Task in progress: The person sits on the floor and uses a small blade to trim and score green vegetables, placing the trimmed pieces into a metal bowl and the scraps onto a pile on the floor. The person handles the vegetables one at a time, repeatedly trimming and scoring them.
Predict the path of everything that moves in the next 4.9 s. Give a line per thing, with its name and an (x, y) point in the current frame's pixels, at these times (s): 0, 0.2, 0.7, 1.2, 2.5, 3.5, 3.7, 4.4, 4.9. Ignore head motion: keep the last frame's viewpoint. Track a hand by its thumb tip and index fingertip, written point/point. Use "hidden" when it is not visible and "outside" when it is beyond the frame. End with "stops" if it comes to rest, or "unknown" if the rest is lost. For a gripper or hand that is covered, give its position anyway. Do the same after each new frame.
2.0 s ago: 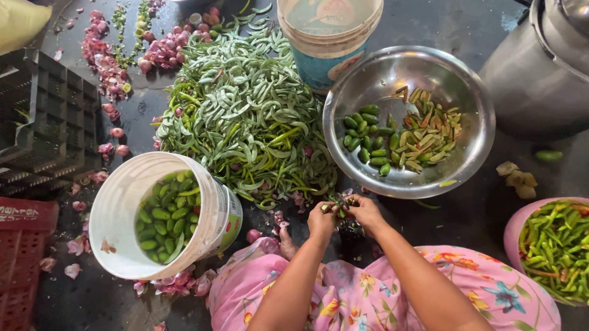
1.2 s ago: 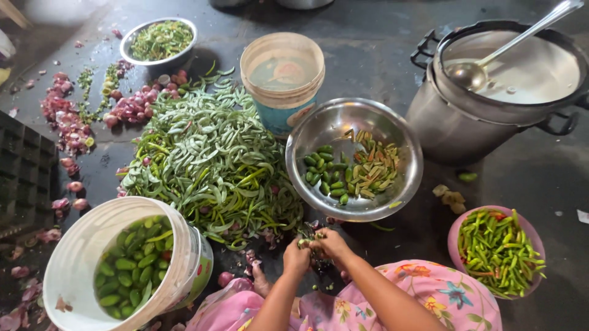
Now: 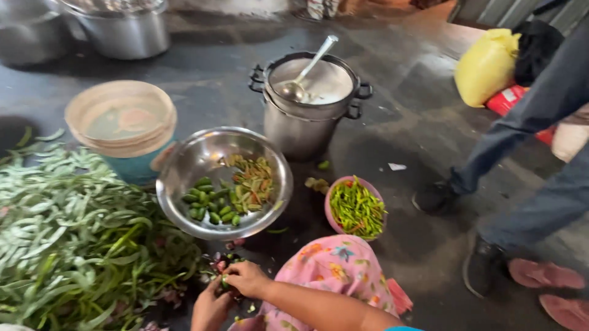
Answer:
small green ivy gourd: (224, 280) (227, 279) (223, 277) (196, 280) (202, 275) (195, 276) (197, 276) (198, 280) (195, 281)
left hand: (233, 288)/(227, 269) (228, 294)/(223, 274) (215, 296)/(213, 283) (200, 286)/(192, 276) (204, 282)/(202, 277) (197, 280)/(195, 275) (196, 282)/(195, 276) (197, 283)/(196, 283) (195, 284)/(194, 283)
right hand: (224, 281)/(223, 275) (228, 287)/(223, 274) (230, 284)/(222, 276) (208, 278)/(201, 274) (211, 275)/(205, 272) (204, 275)/(199, 274) stops

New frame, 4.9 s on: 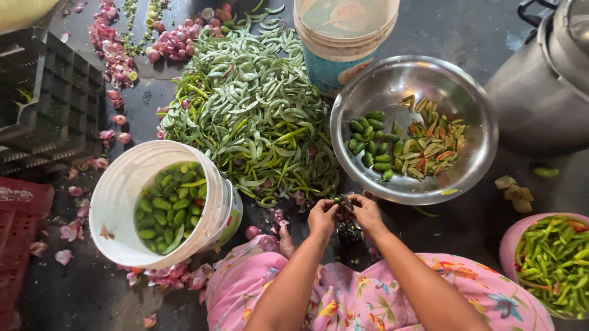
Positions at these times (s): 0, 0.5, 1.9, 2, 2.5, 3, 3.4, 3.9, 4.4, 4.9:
small green ivy gourd: (338, 201) (338, 219) (346, 205) (346, 208) (349, 204) (344, 204) (354, 204) (343, 205) (343, 204) (346, 210)
left hand: (337, 204)/(336, 203) (336, 218)/(339, 207) (339, 214)/(340, 197) (339, 210)/(338, 197) (345, 209)/(340, 198) (346, 207)/(342, 198) (351, 208)/(351, 198) (338, 208)/(336, 200) (341, 209)/(341, 199) (341, 216)/(342, 205)
right hand: (347, 203)/(344, 200) (355, 214)/(354, 207) (353, 208)/(357, 206) (352, 211)/(358, 206) (354, 215)/(358, 207) (357, 211)/(359, 204) (359, 209)/(365, 204) (347, 208)/(351, 203) (349, 209)/(347, 202) (353, 214)/(349, 206)

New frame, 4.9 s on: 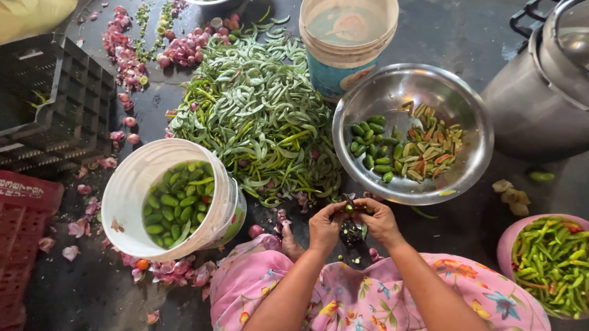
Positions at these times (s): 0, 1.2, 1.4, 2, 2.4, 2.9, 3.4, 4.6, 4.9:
small green ivy gourd: (349, 208) (334, 203) (339, 203) (345, 202) (338, 200) (351, 202) (346, 203) (354, 204) (358, 204)
left hand: (344, 213)/(345, 203) (331, 198)/(335, 194) (337, 202)/(337, 200) (342, 206)/(344, 200) (337, 204)/(336, 201) (345, 205)/(346, 200) (344, 206)/(343, 205) (348, 206)/(347, 205) (349, 212)/(348, 208)
right hand: (355, 213)/(351, 204) (348, 201)/(342, 195) (347, 205)/(344, 199) (351, 206)/(349, 201) (346, 203)/(347, 203) (355, 206)/(352, 201) (356, 208)/(354, 202) (360, 208)/(357, 201) (357, 210)/(359, 201)

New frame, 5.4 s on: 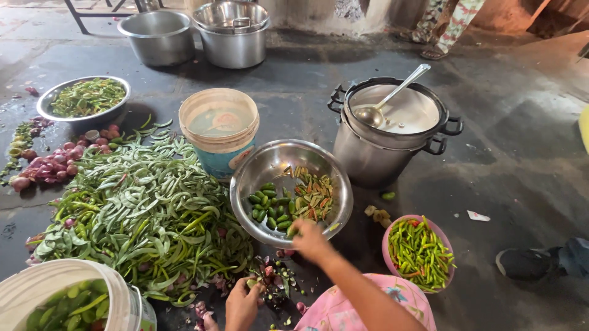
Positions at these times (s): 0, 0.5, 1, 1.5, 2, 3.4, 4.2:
small green ivy gourd: (252, 283) (259, 285) (255, 277) (250, 273) (248, 270) (247, 276) (243, 274)
left hand: (258, 283)/(257, 278) (261, 284)/(263, 280) (254, 284)/(251, 278) (244, 278)/(243, 271) (245, 274)/(244, 273) (246, 285)/(243, 269) (245, 280)/(241, 269)
right hand: (294, 238)/(292, 231) (264, 291)/(264, 279) (261, 277)/(258, 274) (255, 275)/(251, 273) (252, 270)/(248, 270) (253, 277)/(251, 276) (253, 283)/(250, 279)

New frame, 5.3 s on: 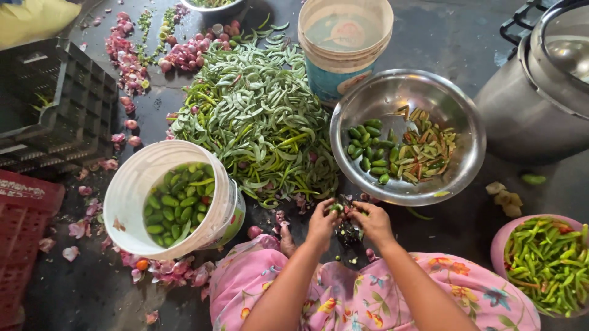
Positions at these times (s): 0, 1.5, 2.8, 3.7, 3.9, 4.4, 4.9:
small green ivy gourd: (337, 208) (343, 208) (340, 209) (342, 206) (348, 212) (364, 218) (363, 225)
left hand: (335, 210)/(334, 200) (336, 206)/(339, 204) (335, 210)/(335, 205) (336, 206)/(338, 205) (342, 212)/(342, 210) (351, 216)/(354, 210) (356, 219)/(359, 218)
right hand: (352, 211)/(351, 203) (344, 212)/(346, 200) (342, 215)/(343, 211) (341, 212)/(344, 206) (345, 218)/(344, 215) (360, 223)/(360, 216) (366, 226)/(374, 224)

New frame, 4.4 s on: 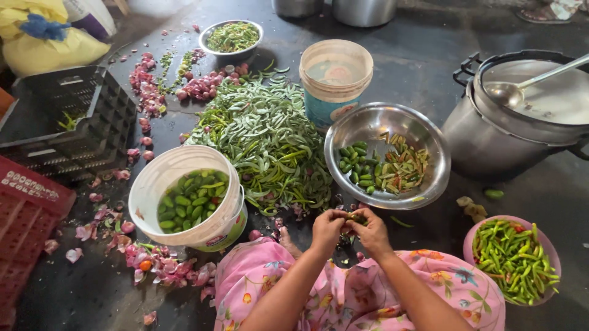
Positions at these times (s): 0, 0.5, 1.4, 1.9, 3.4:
small green ivy gourd: (353, 218) (352, 222) (341, 218) (339, 209) (334, 217)
left hand: (342, 216)/(344, 213) (347, 218)/(348, 218) (341, 225)/(341, 219) (332, 212)/(334, 204) (329, 217)/(329, 215)
right hand: (350, 221)/(350, 216) (355, 221)/(361, 220) (348, 228)/(347, 219) (342, 214)/(339, 209) (337, 219)/(334, 218)

